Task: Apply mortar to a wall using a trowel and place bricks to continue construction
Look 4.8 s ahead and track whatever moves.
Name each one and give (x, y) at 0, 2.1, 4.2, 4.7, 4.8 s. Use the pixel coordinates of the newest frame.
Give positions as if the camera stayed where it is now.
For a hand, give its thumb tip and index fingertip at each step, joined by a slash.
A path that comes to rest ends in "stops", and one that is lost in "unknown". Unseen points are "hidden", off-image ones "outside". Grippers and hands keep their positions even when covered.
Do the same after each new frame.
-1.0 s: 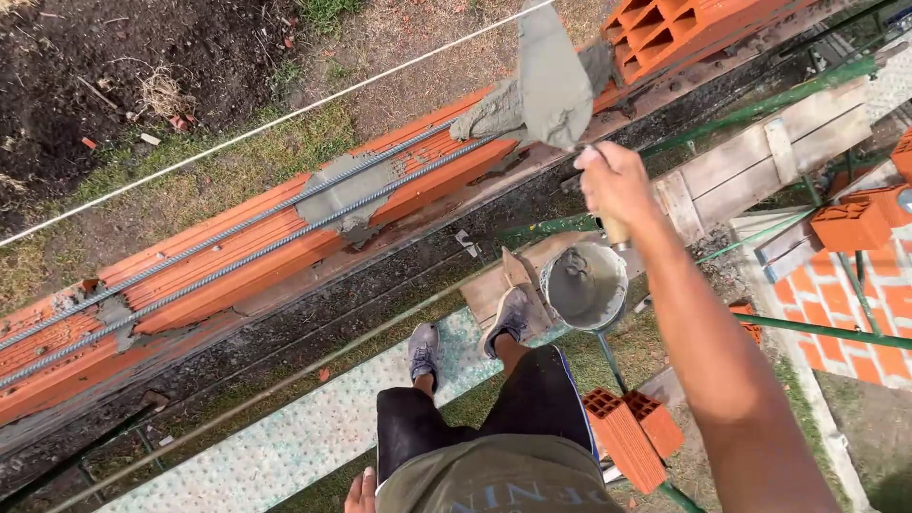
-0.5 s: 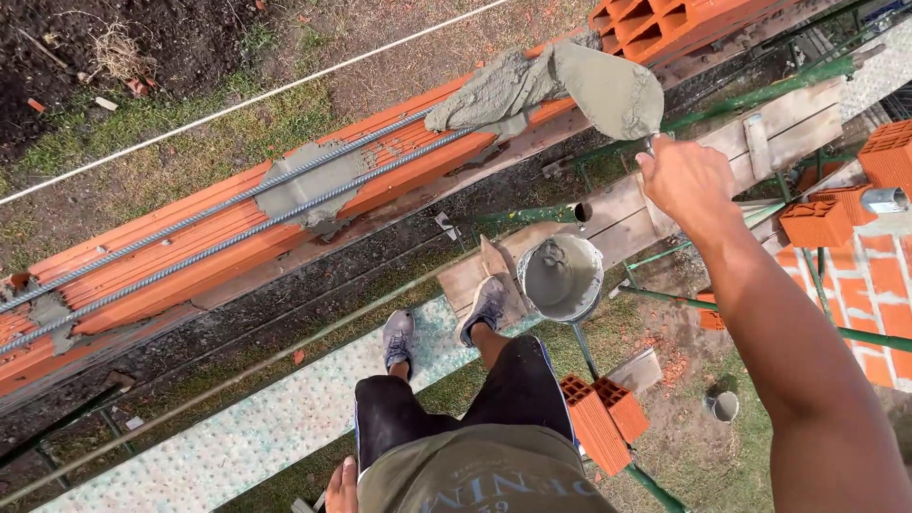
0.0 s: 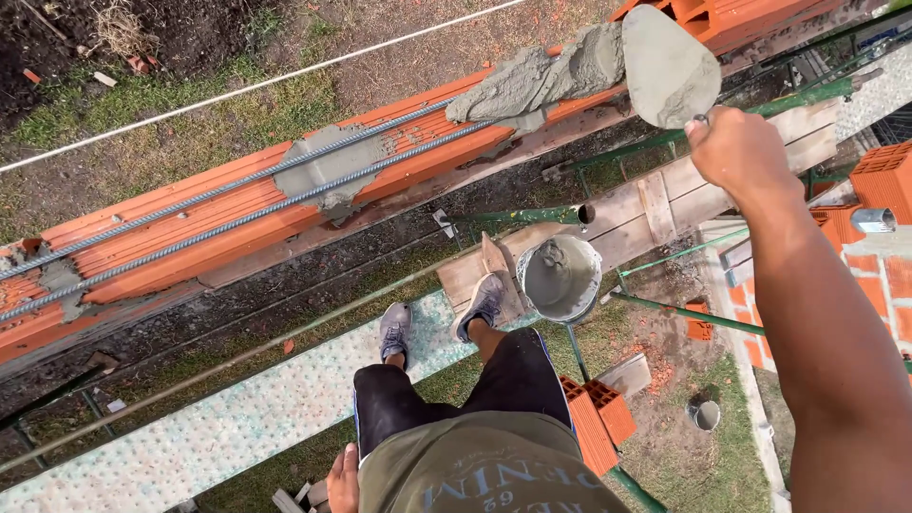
steel trowel with wooden handle: (681, 94) (554, 62) (595, 194) (567, 288) (575, 283)
right hand: (696, 129)/(700, 149) (589, 110)/(580, 78) (606, 229)/(604, 233) (571, 306)/(567, 311) (568, 296)/(563, 304)

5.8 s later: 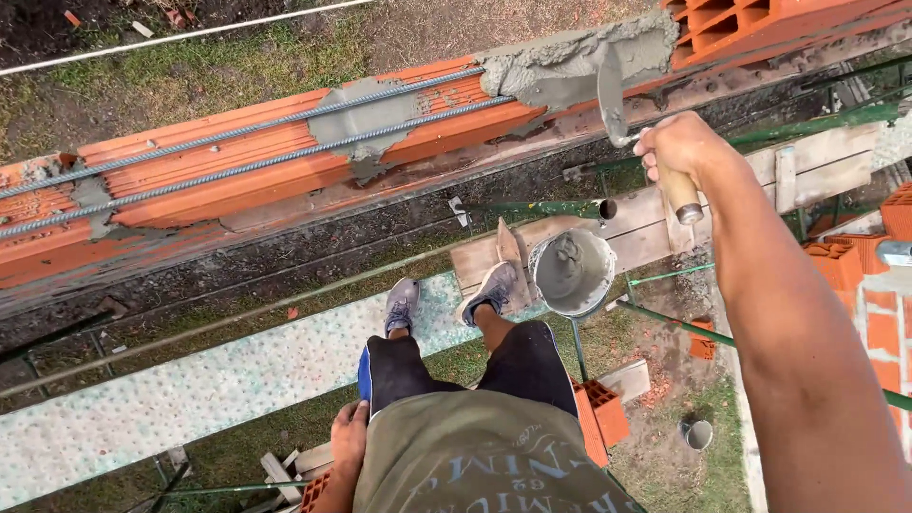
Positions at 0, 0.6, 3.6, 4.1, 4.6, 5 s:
steel trowel with wooden handle: (618, 121) (554, 149) (586, 266) (626, 88) (627, 82) (673, 82)
right hand: (646, 148)/(641, 152) (579, 175)/(575, 188) (577, 300)/(572, 306) (635, 130)/(612, 126) (648, 111)/(622, 118) (704, 92)/(680, 112)

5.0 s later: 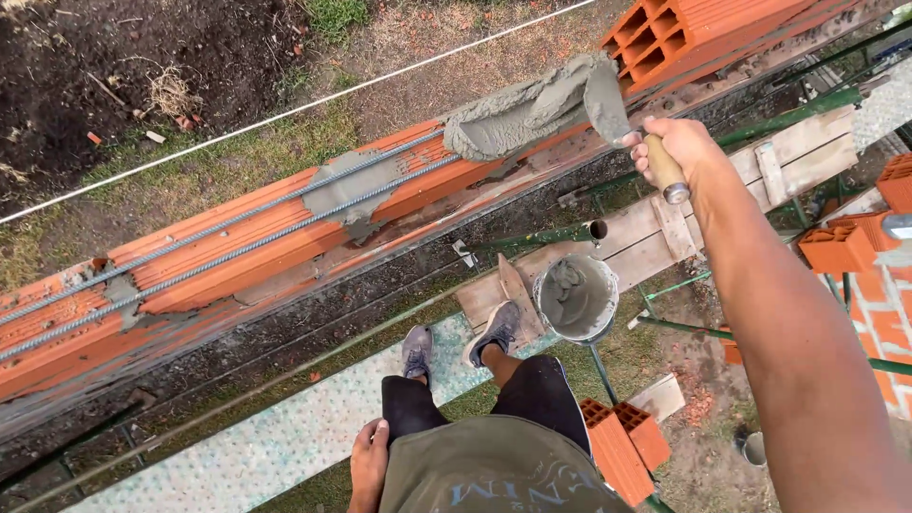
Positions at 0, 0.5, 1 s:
steel trowel with wooden handle: (613, 121) (493, 173) (602, 122)
right hand: (641, 126)/(624, 145) (531, 180)/(513, 200) (612, 165)/(612, 173)

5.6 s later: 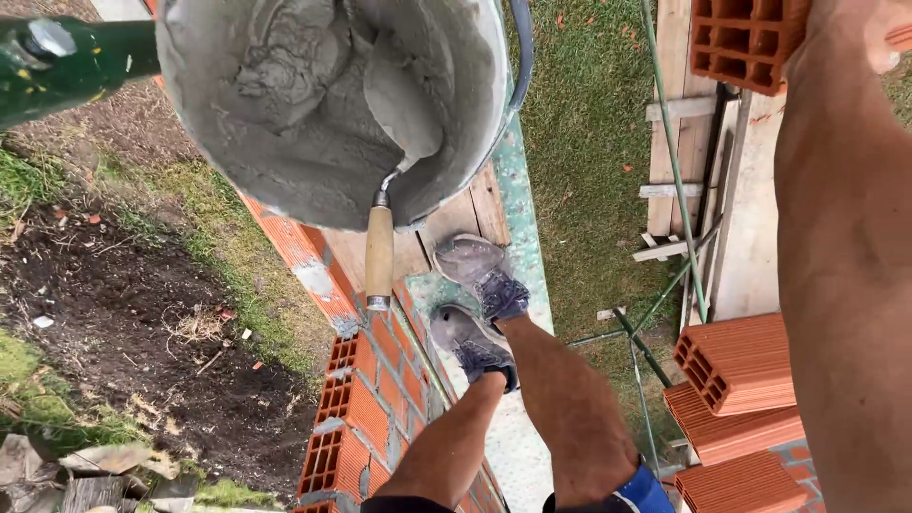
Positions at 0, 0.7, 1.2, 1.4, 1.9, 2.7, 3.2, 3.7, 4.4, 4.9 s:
orange hollow clay brick: (777, 31) (828, 123) (879, 460) outside outside hidden hidden outside outside outside
right hand: outside/(883, 7) (810, 143)/outside outside outside outside unknown

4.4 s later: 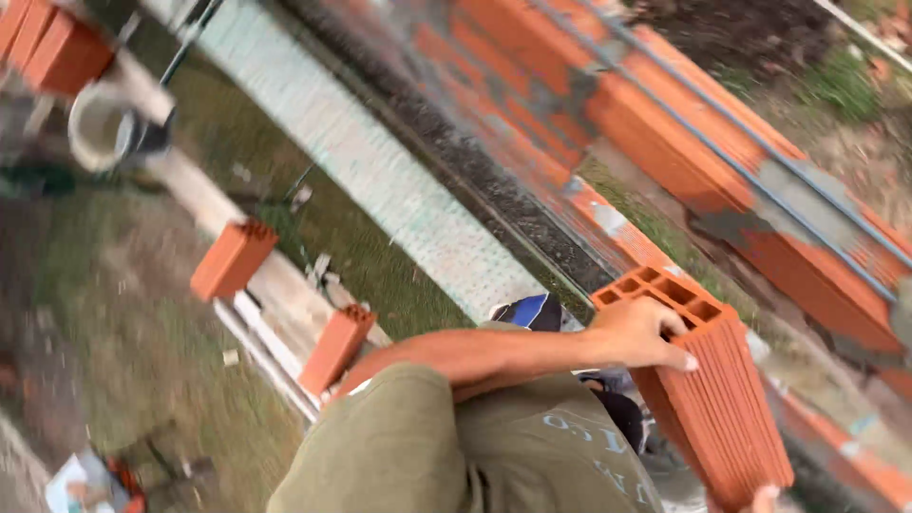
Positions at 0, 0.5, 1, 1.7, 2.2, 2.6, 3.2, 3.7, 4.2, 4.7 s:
orange hollow clay brick: (701, 388) (604, 388) (633, 382) outside outside outside outside outside outside outside
left hand: (688, 362)/(677, 342) (574, 362)/(561, 356) (589, 369)/(572, 364) (809, 367)/(795, 336) outside outside outside outside outside outside

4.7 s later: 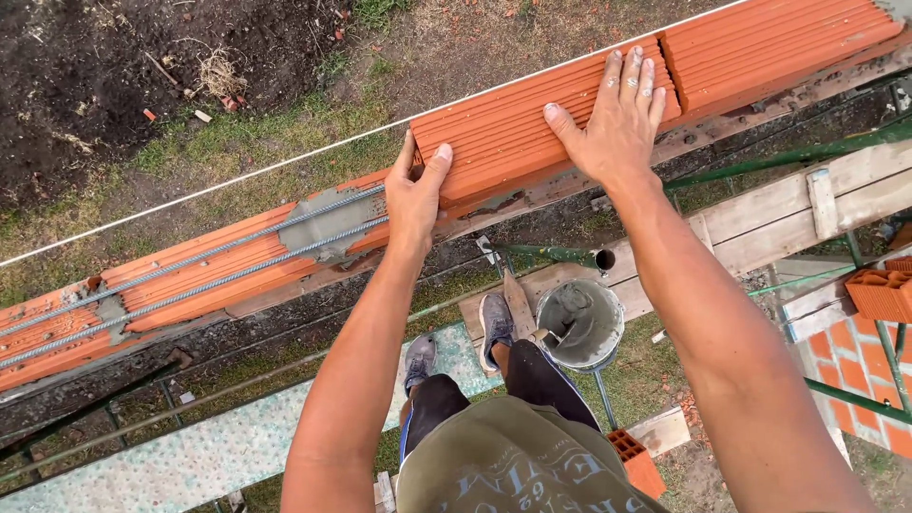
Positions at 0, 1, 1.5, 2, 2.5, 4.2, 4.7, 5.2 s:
steel trowel with wooden handle: (570, 332) (570, 332) (570, 332) (570, 332) (570, 332) (570, 332) (563, 329) (624, 383)
right hand: (549, 106)/(621, 51) (550, 109)/(623, 55) (541, 232)/(588, 190) (557, 110)/(633, 71) (545, 107)/(624, 69) (580, 356)/(571, 372) (539, 324)/(527, 334) (589, 381)/(585, 380)

